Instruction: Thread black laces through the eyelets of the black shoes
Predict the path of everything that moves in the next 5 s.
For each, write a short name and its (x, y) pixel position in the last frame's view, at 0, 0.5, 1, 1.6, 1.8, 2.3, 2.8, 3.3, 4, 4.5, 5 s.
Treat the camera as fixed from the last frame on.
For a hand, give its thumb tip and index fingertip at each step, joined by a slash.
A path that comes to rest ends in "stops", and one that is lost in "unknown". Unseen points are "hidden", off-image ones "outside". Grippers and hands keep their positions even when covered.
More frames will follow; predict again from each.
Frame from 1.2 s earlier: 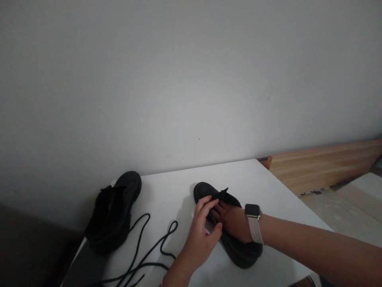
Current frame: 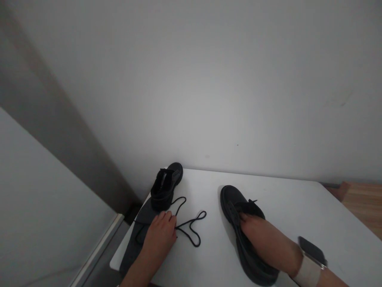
black leather shoe: (246, 235) (253, 231) (253, 231) (253, 231) (253, 231) (253, 231) (245, 230) (236, 237) stops
black shoelace: (190, 225) (210, 231) (254, 242) (268, 225) (251, 216) (205, 204) (159, 191) (185, 204) (222, 205) (227, 173) (252, 199)
left hand: (169, 228)/(174, 227) (210, 226)/(215, 224) (232, 255)/(237, 253) (233, 235)/(234, 252) (237, 230)/(238, 247) unknown
right hand: (252, 230)/(236, 224) (216, 275)/(202, 252) (281, 229)/(265, 233) (321, 206)/(299, 201) (289, 230)/(262, 204) (255, 248)/(241, 236) (259, 226)/(245, 203) (259, 250)/(239, 232) (236, 224)/(230, 224) (300, 183)/(298, 189) (372, 193)/(381, 188)

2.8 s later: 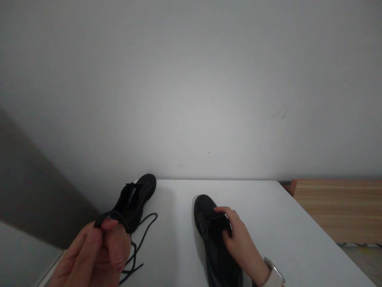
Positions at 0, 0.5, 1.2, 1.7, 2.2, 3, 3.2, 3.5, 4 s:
black leather shoe: (218, 241) (211, 249) (212, 246) stops
black shoelace: (112, 217) (144, 229) (186, 222) (191, 186) (218, 209) (210, 206) stops
left hand: (102, 227)/(112, 228) (136, 221)/(144, 215) (191, 244)/(200, 227) (168, 210)/(181, 199) (137, 183)/(141, 180) (192, 225)/(188, 225) (195, 227)/(190, 228) (196, 229)/(191, 229) (197, 232)/(194, 232)
right hand: (228, 234)/(216, 212) (228, 261)/(210, 245) (190, 248)/(189, 246) (246, 194)/(246, 199) (304, 191)/(310, 186) (231, 223)/(231, 223) (226, 224)/(230, 226) (224, 226)/(229, 228) (223, 228)/(227, 231)

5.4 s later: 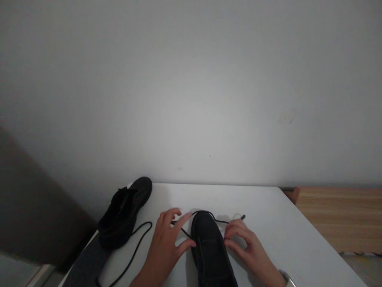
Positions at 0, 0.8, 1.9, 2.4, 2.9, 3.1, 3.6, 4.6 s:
black shoelace: (211, 214) (211, 212) (221, 217) (221, 229) (215, 220) (212, 213) (207, 212) (239, 225)
left hand: (192, 242)/(189, 224) (192, 242)/(204, 237) (205, 238)/(206, 241) (222, 222)/(223, 233) (192, 215)/(186, 233) (199, 225)/(191, 229) (200, 213)/(197, 205) (206, 221)/(213, 228)
right hand: (224, 239)/(226, 242) (226, 244)/(216, 237) (225, 238)/(214, 239) (219, 229)/(220, 232) (222, 230)/(220, 226) (221, 230)/(217, 222) (225, 227)/(219, 227) unknown

